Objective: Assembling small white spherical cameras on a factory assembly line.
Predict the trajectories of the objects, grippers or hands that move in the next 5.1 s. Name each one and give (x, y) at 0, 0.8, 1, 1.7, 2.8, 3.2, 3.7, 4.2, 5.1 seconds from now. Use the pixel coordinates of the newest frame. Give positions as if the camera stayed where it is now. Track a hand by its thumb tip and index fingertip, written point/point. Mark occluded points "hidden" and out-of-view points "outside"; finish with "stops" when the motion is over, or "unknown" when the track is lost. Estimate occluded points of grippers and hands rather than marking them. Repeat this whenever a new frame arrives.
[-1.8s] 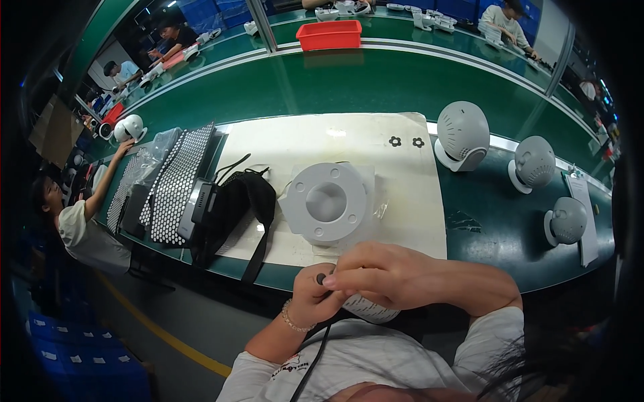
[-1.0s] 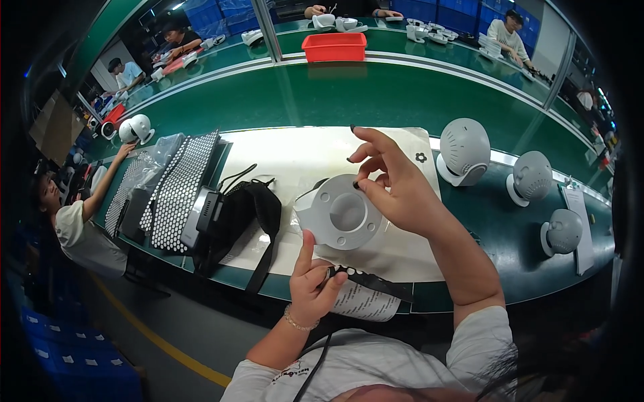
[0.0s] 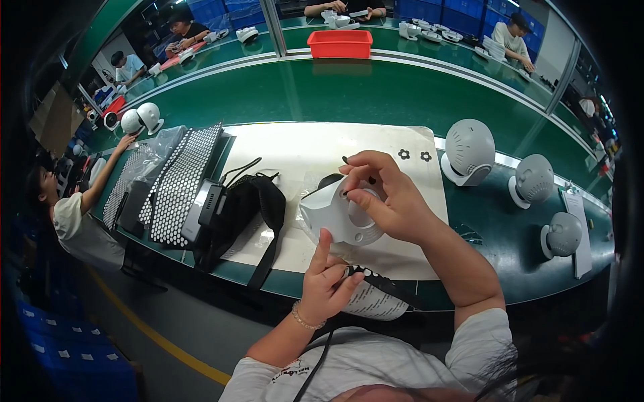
white spherical camera: (342, 209) (343, 208) (343, 208) (348, 208) (348, 208) (348, 208) (349, 208) (360, 207) (547, 241)
left hand: (359, 273)/(350, 273) (356, 271)/(343, 277) (358, 273)/(347, 272) (359, 289)/(350, 281) (358, 291)/(356, 283) (358, 289)/(355, 280) (358, 280)/(358, 272) (358, 282)/(357, 275) (352, 287)/(347, 278)
right hand: (356, 196)/(347, 163) (361, 239)/(365, 235) (362, 243)/(363, 237) (378, 294)/(377, 278) (394, 251)/(385, 247) (389, 226)/(386, 215) (393, 239)/(383, 222) (390, 221)/(383, 210) (522, 261)/(528, 259)

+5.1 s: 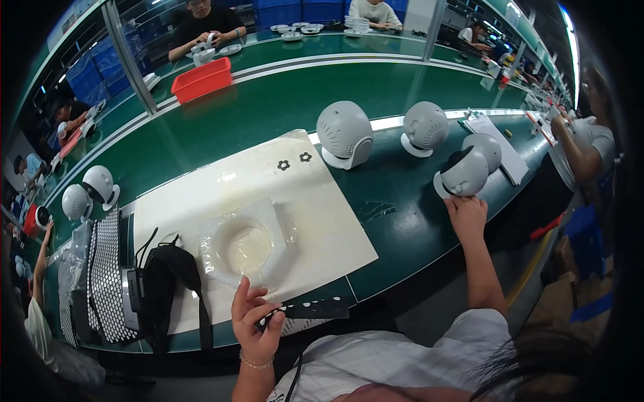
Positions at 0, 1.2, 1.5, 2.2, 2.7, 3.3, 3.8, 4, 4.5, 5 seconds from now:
white spherical camera: (464, 174) (459, 155) stops
white spherical camera: (425, 128) (400, 146) (385, 166) (428, 122) stops
white spherical camera: (344, 134) (344, 134) (344, 134) (344, 134) (363, 125) (324, 162) (226, 246) stops
sheet of black adhesive pads: (307, 314) (307, 314) (306, 313) (312, 313) (309, 315) (310, 313) (302, 314) (278, 314) stops
left hand: (284, 311)/(275, 306) (285, 311)/(276, 306) (282, 311)/(274, 306) (288, 313)/(280, 307) (287, 311)/(281, 305) (286, 307)/(281, 302) (278, 308)/(272, 302) (239, 307)/(233, 305) (259, 319)/(241, 310) (251, 321)/(242, 318)
right hand: (448, 202)/(453, 197) (404, 146)/(413, 138) (399, 160)/(405, 151) (389, 169)/(389, 171) (330, 163)/(340, 146) (348, 144)/(346, 133) (251, 217)/(255, 224) (283, 289)/(283, 263) (287, 306)/(269, 290) (285, 297)/(269, 286)

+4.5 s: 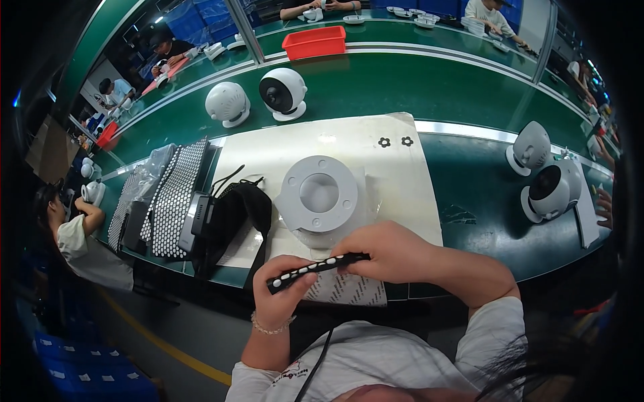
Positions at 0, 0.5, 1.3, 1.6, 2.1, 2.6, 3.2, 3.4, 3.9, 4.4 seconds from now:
sheet of black adhesive pads: (334, 275) (334, 276) (334, 274) (334, 272) (335, 269) (336, 276) (336, 276) (324, 269) (349, 279) (349, 278)
left hand: (315, 277)/(302, 263) (307, 276)/(301, 270) (304, 270)/(289, 264) (299, 266)/(287, 262) (295, 265)/(287, 264) (308, 266)/(296, 266) (309, 268)/(298, 268) (305, 266)/(296, 265) (332, 263)/(326, 253) (334, 262)/(326, 254)
right hand: (347, 274)/(337, 253) (350, 264)/(339, 249) (346, 266)/(331, 242) (344, 255)/(334, 240) (349, 255)/(339, 235) (341, 270)/(320, 245) (349, 260)/(323, 245) (335, 286)/(322, 277) (337, 167)/(320, 125) (338, 184)/(313, 141)

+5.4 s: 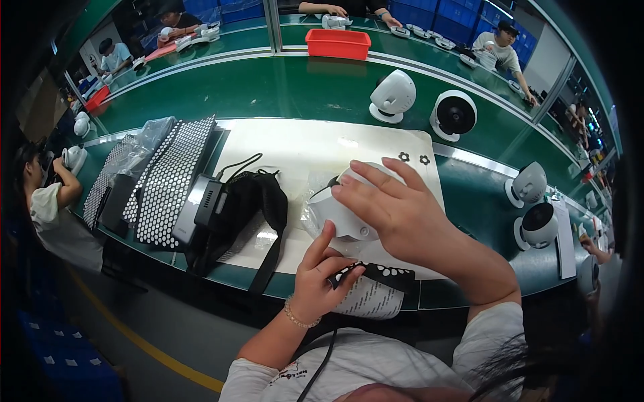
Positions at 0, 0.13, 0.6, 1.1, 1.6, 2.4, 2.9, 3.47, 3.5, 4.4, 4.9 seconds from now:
white spherical camera: (350, 202) (350, 203) (350, 201) (356, 200) (359, 200) (361, 200) (422, 211) (565, 256) (565, 256) (561, 249) (561, 249)
white spherical camera: (393, 95) (393, 95) (393, 95) (393, 95) (393, 95) (393, 95) (393, 95) (393, 95) (393, 95) (393, 95) (507, 132)
left hand: (360, 269)/(352, 261) (359, 268)/(352, 260) (360, 269)/(352, 261) (360, 269)/(350, 262) (360, 272)/(347, 267) (355, 268)/(346, 264) (348, 274)/(337, 271) (351, 284)/(335, 274) (351, 284)/(335, 275) (358, 280)/(344, 271) (361, 278)/(352, 270)
right hand: (370, 212)/(341, 189) (374, 219)/(350, 192) (368, 233)/(370, 229) (374, 276)/(374, 238) (379, 284)/(382, 280) (392, 234)/(395, 216) (435, 227)/(425, 213) (554, 261)/(558, 258) (551, 262)/(554, 258) (464, 160)/(472, 150) (480, 135)/(489, 133)

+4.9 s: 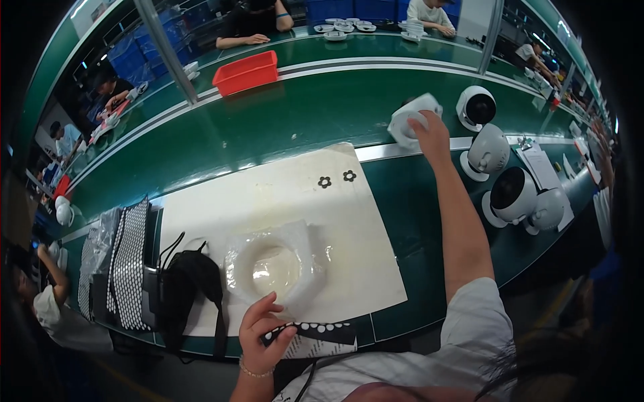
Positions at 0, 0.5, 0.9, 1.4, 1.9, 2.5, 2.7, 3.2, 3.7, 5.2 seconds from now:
white spherical camera: (415, 121) (256, 262) stops
sheet of black adhesive pads: (316, 338) (315, 337) (306, 332) (303, 328) (302, 330) (301, 334) (300, 333) (297, 333) (297, 333) (313, 334)
left hand: (298, 327)/(286, 323) (299, 324)/(289, 320) (286, 316)/(278, 311) (289, 322)/(279, 307) (284, 325)/(276, 320) (288, 320)/(280, 318) (288, 319)/(279, 319) (275, 331)/(265, 328) (276, 328)/(267, 326) (293, 327)/(281, 320)
right hand: (410, 118)/(420, 111) (256, 236)/(250, 211) (316, 337)/(304, 306) (317, 317)/(305, 299) (317, 321)/(306, 307) (306, 323)/(291, 319) (307, 324)/(294, 324) (322, 324)/(304, 287) (326, 317)/(302, 313) (261, 259)/(239, 226)

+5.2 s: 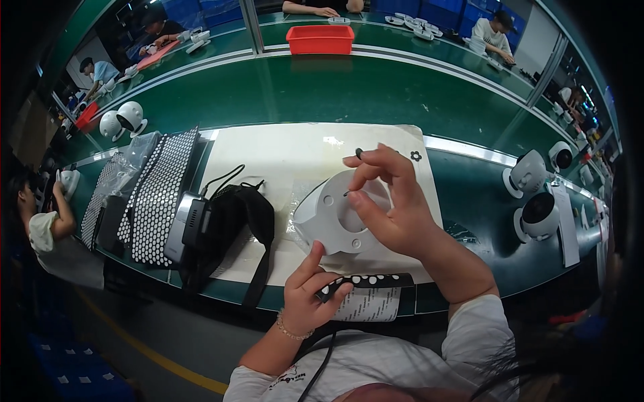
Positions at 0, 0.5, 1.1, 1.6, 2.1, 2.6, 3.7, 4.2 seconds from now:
right hand: (357, 201)/(359, 159) (359, 206)/(345, 189) (344, 206)/(329, 171) (352, 217)/(328, 185) (371, 236)/(369, 233) (365, 242)/(363, 237) (385, 292)/(389, 280) (385, 221)/(383, 215)

